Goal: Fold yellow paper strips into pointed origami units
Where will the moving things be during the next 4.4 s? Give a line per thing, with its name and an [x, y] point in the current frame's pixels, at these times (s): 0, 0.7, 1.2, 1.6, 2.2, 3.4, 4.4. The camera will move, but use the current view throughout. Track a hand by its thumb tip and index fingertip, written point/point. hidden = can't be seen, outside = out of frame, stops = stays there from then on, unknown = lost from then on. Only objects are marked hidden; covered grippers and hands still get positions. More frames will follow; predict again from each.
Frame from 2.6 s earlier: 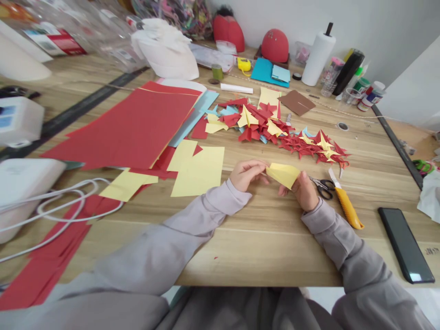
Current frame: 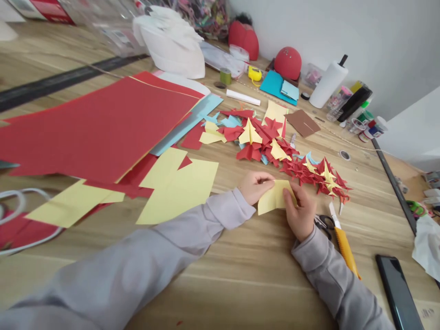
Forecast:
left hand: [277, 182]/[277, 184] [274, 185]/[276, 187] [275, 182]/[276, 185] [279, 180]/[277, 183] [282, 187]/[278, 186] [279, 174]/[277, 187] [281, 187]/[279, 187]
right hand: [286, 193]/[285, 184] [285, 195]/[283, 184] [283, 199]/[274, 192] [283, 198]/[274, 192] [281, 191]/[275, 194] [280, 192]/[278, 198] [280, 193]/[277, 200]

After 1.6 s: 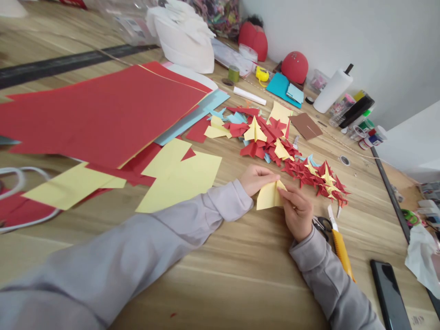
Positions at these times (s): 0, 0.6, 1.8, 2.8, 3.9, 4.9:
left hand: [281, 179]/[279, 182] [284, 186]/[280, 185] [283, 173]/[279, 186] [283, 186]/[280, 186] [283, 190]/[280, 188] [285, 191]/[280, 184]
right hand: [284, 197]/[276, 191] [282, 190]/[277, 193] [281, 191]/[279, 198] [281, 192]/[278, 199] [279, 195]/[281, 206] [280, 195]/[278, 200]

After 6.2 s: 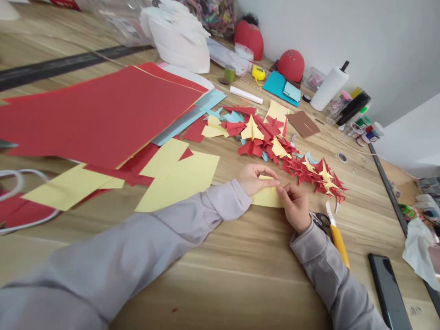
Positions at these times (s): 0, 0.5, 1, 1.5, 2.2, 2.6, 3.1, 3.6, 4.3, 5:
small yellow folded paper: [267, 195] [268, 193] [269, 194] [270, 192] [271, 190] [271, 187] [274, 190] [276, 191] [282, 197] [277, 197]
left hand: [283, 184]/[277, 180] [281, 179]/[274, 173] [282, 184]/[279, 177] [282, 188]/[281, 178] [282, 188]/[279, 174] [280, 183]/[275, 170] [281, 188]/[278, 173] [279, 181]/[275, 175] [280, 190]/[283, 190] [284, 190]/[280, 188]
right hand: [278, 188]/[283, 199] [282, 187]/[289, 204] [280, 187]/[281, 199] [278, 189]/[280, 200] [280, 189]/[280, 198] [286, 185]/[286, 200] [292, 183]/[284, 191] [283, 185]/[283, 190] stops

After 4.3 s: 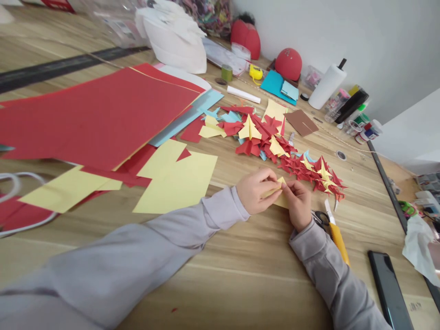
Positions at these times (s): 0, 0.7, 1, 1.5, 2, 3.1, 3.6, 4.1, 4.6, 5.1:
small yellow folded paper: [280, 195] [276, 196] [275, 196] [273, 196] [272, 197] [272, 195] [272, 194] [277, 192] [279, 191] [281, 190]
left hand: [278, 189]/[281, 188] [282, 189]/[279, 187] [282, 191]/[277, 188] [282, 181]/[279, 186] [282, 186]/[278, 186] [278, 185]/[276, 184] [279, 181]/[279, 181] [280, 183]/[274, 192] [281, 184]/[275, 190] [282, 182]/[267, 189]

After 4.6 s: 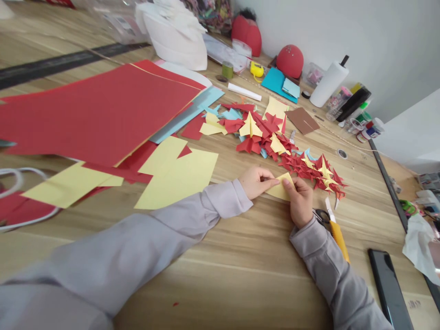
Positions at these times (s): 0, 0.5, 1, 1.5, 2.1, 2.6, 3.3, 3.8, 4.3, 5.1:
small yellow folded paper: [280, 189] [281, 188] [281, 186] [277, 190] [276, 195] [276, 202] [274, 203] [273, 203] [276, 201] [274, 206]
left hand: [282, 181]/[276, 188] [282, 179]/[268, 186] [282, 178]/[261, 185] [281, 182]/[274, 188] [284, 187]/[272, 192] [282, 195]/[266, 195] [281, 192]/[274, 198] [282, 192]/[263, 193] [278, 190]/[262, 192] [277, 191]/[267, 196]
right hand: [285, 181]/[283, 186] [288, 179]/[285, 184] [289, 179]/[286, 185] [284, 180]/[279, 186] [282, 182]/[279, 185] [280, 183]/[281, 192] [279, 184]/[280, 194] [280, 184]/[281, 194] [284, 181]/[286, 193] [276, 186]/[279, 196]

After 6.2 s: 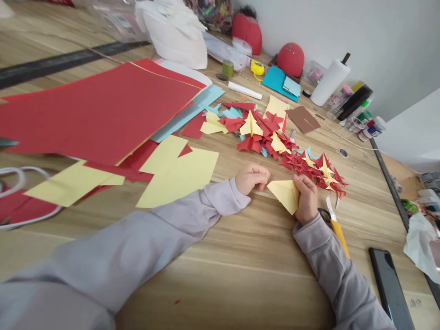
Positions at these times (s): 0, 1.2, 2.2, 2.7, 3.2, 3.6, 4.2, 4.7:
small yellow folded paper: [285, 194] [277, 196] [271, 196] stops
left hand: [266, 182]/[261, 189] [282, 191]/[276, 191] [281, 193]/[280, 180] [280, 195]/[281, 181] [281, 193]/[281, 179] [279, 193]/[280, 180] [281, 192]/[280, 181] [282, 188]/[281, 180]
right hand: [293, 177]/[297, 188] [284, 181]/[284, 191] [281, 184]/[282, 194] [283, 183]/[281, 193] [284, 183]/[282, 193] [282, 183]/[282, 194] [281, 183]/[282, 193] [282, 183]/[284, 191]

